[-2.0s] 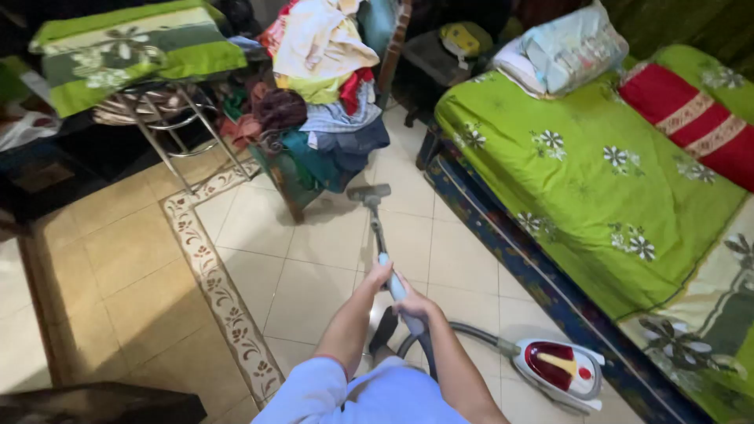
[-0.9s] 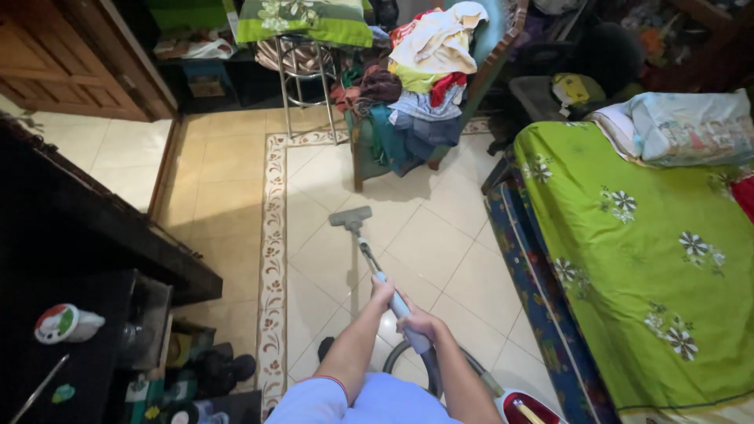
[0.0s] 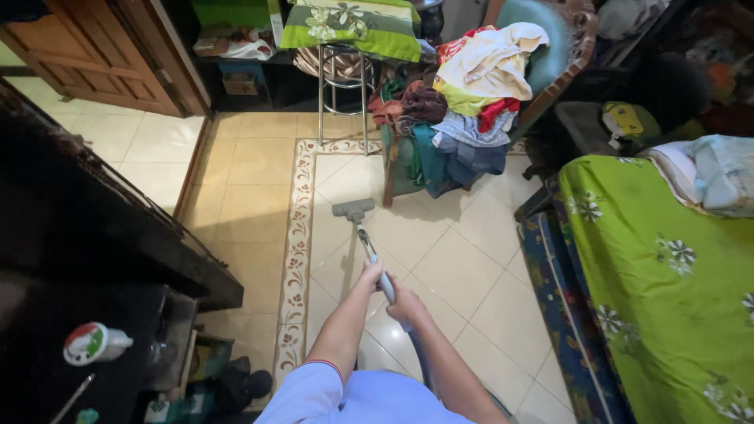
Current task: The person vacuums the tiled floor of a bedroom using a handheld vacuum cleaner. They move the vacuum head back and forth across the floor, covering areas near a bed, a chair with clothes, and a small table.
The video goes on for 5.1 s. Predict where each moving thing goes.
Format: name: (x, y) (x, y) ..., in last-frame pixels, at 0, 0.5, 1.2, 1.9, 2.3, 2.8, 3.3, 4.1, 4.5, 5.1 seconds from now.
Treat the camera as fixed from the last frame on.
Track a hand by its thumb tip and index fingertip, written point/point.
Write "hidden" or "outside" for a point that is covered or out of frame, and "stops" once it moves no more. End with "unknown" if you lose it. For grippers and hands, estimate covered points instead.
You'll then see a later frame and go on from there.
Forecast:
vacuum wand with grey floor head and hose: (369, 246) (354, 210) (348, 159) (344, 162) (326, 200) (288, 234) (262, 225) (238, 196) (249, 218) (269, 206)
left hand: (384, 252)/(372, 256) (371, 220)/(359, 223) (362, 172)/(352, 178) (359, 175)/(347, 181) (346, 210)/(334, 214) (310, 240)/(298, 244) (284, 227)/(276, 234) (259, 196)/(256, 202) (270, 221)/(261, 229) (288, 212)/(282, 220)
right hand: (386, 308)/(385, 271) (368, 260)/(367, 226) (364, 201)/(360, 174) (361, 207)/(357, 178) (351, 250)/(342, 218) (324, 280)/(306, 246) (309, 263)/(286, 233) (284, 226)/(260, 201) (291, 255)/(272, 226) (294, 248)/(283, 216)

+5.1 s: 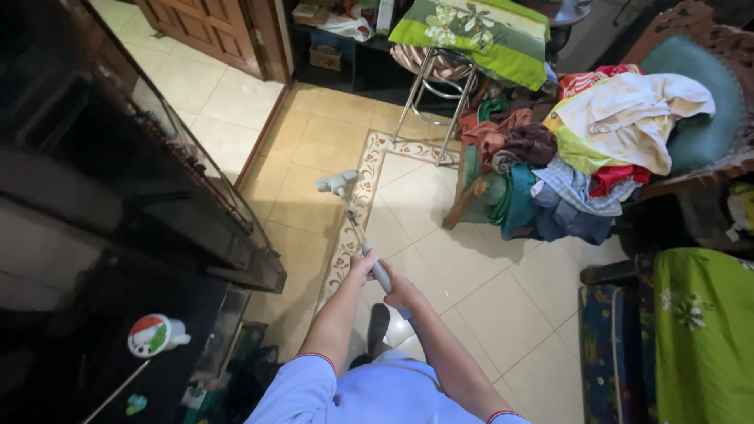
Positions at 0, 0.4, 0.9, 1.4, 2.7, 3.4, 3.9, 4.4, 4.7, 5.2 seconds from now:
vacuum wand with grey floor head and hose: (360, 236) (363, 192) (368, 184) (404, 228) outside outside (558, 368) (593, 330) (619, 314) (648, 300)
left hand: (375, 243)/(364, 245) (377, 206)/(365, 207) (382, 194)/(370, 198) (413, 249)/(400, 244) outside outside (555, 389)/(537, 371) (586, 351)/(568, 338) (613, 334)/(592, 322) (639, 316)/(616, 306)
right hand: (382, 299)/(376, 258) (384, 250)/(378, 214) (392, 238)/(385, 201) (401, 297)/(411, 260) outside outside outside/(554, 407) (558, 388)/(590, 366) (595, 369)/(621, 346) (633, 352)/(656, 329)

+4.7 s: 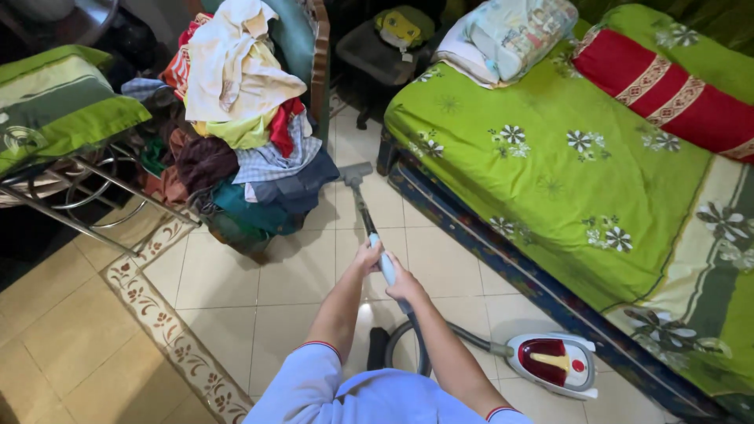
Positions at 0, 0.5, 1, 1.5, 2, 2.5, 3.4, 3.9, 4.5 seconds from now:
vacuum wand with grey floor head and hose: (369, 224) (374, 191) (380, 215) (384, 286) (395, 368) (427, 409) (472, 385) (438, 377) (374, 353)
left hand: (384, 236)/(373, 237) (386, 202)/(375, 205) (396, 226)/(385, 226) (399, 301)/(391, 294) (410, 384)/(402, 367) (436, 419)/(426, 396) (473, 397)/(462, 375) (441, 388)/(428, 371) (386, 362)/(374, 351)
right hand: (386, 291)/(386, 250) (393, 248)/(391, 212) (394, 277)/(397, 242) (377, 362)/(392, 320) outside/(393, 418) outside outside outside outside/(383, 402)

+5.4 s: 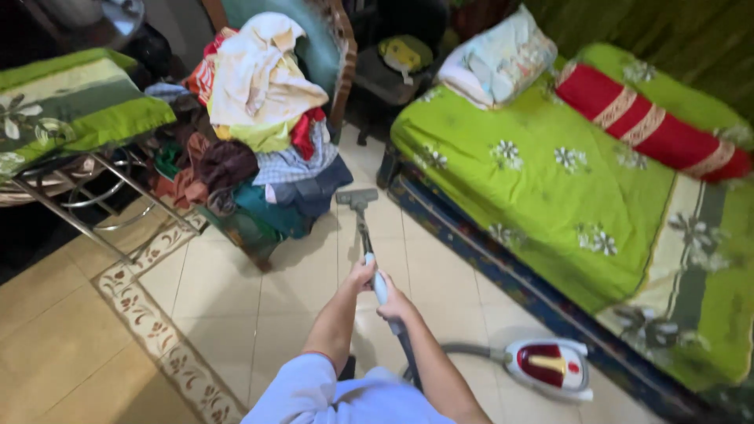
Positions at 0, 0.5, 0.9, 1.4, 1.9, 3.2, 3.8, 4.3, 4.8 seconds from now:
vacuum wand with grey floor head and hose: (366, 244) (370, 201) (374, 192) (370, 207) (378, 238) (394, 409) outside (262, 375) (236, 331)
left hand: (377, 254)/(371, 255) (380, 211)/(371, 216) (387, 206)/(376, 208) (380, 217)/(371, 219) (392, 246)/(382, 245) (411, 397)/(390, 396) outside (281, 365)/(268, 371) (258, 325)/(247, 333)
right hand: (375, 315)/(378, 269) (385, 259)/(381, 221) (387, 246)/(384, 209) (383, 265)/(378, 227) (397, 305)/(387, 260) outside outside (339, 423)/(295, 391) (305, 371)/(266, 342)

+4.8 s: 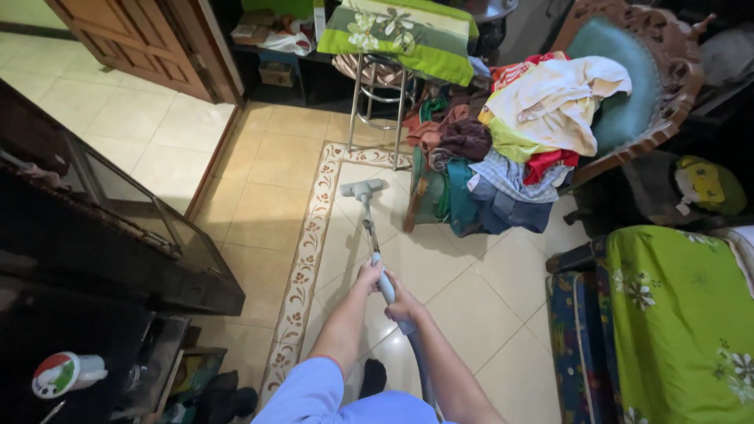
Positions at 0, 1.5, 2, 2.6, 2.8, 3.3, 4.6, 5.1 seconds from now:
vacuum wand with grey floor head and hose: (373, 243) (306, 213) (280, 183) (286, 209) (291, 230) (281, 263) (203, 246) (255, 263)
left hand: (386, 256)/(373, 253) (318, 220)/(312, 223) (295, 187)/(284, 194) (304, 217)/(295, 222) (311, 239)/(299, 243) (298, 265)/(288, 272) (229, 252)/(231, 254) (275, 269)/(274, 270)
right hand: (384, 315)/(383, 269) (332, 272)/(316, 229) (304, 237)/(292, 200) (316, 268)/(297, 227) (335, 287)/(310, 248) (337, 312)/(302, 275) (249, 301)/(226, 261) (277, 332)/(269, 285)

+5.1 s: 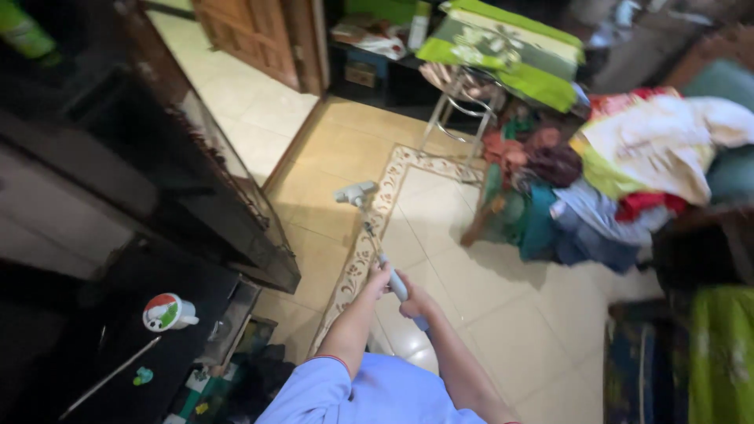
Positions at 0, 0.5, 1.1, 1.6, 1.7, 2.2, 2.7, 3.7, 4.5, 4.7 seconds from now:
vacuum wand with grey floor head and hose: (377, 246) (461, 269) (470, 209) (467, 189) (468, 192) (468, 222) (458, 273) (478, 389) outside outside
left hand: (392, 256)/(384, 257) (471, 283)/(455, 277) (478, 226)/(465, 224) (478, 205)/(464, 203) (479, 206)/(465, 205) (476, 235)/(464, 232) (468, 295)/(453, 285) (483, 417)/(470, 394) outside outside
right hand: (398, 316)/(392, 269) (465, 352)/(471, 301) (467, 277)/(475, 236) (460, 251)/(473, 215) (463, 256)/(475, 218) (464, 287)/(475, 245) (452, 358)/(465, 310) outside outside outside

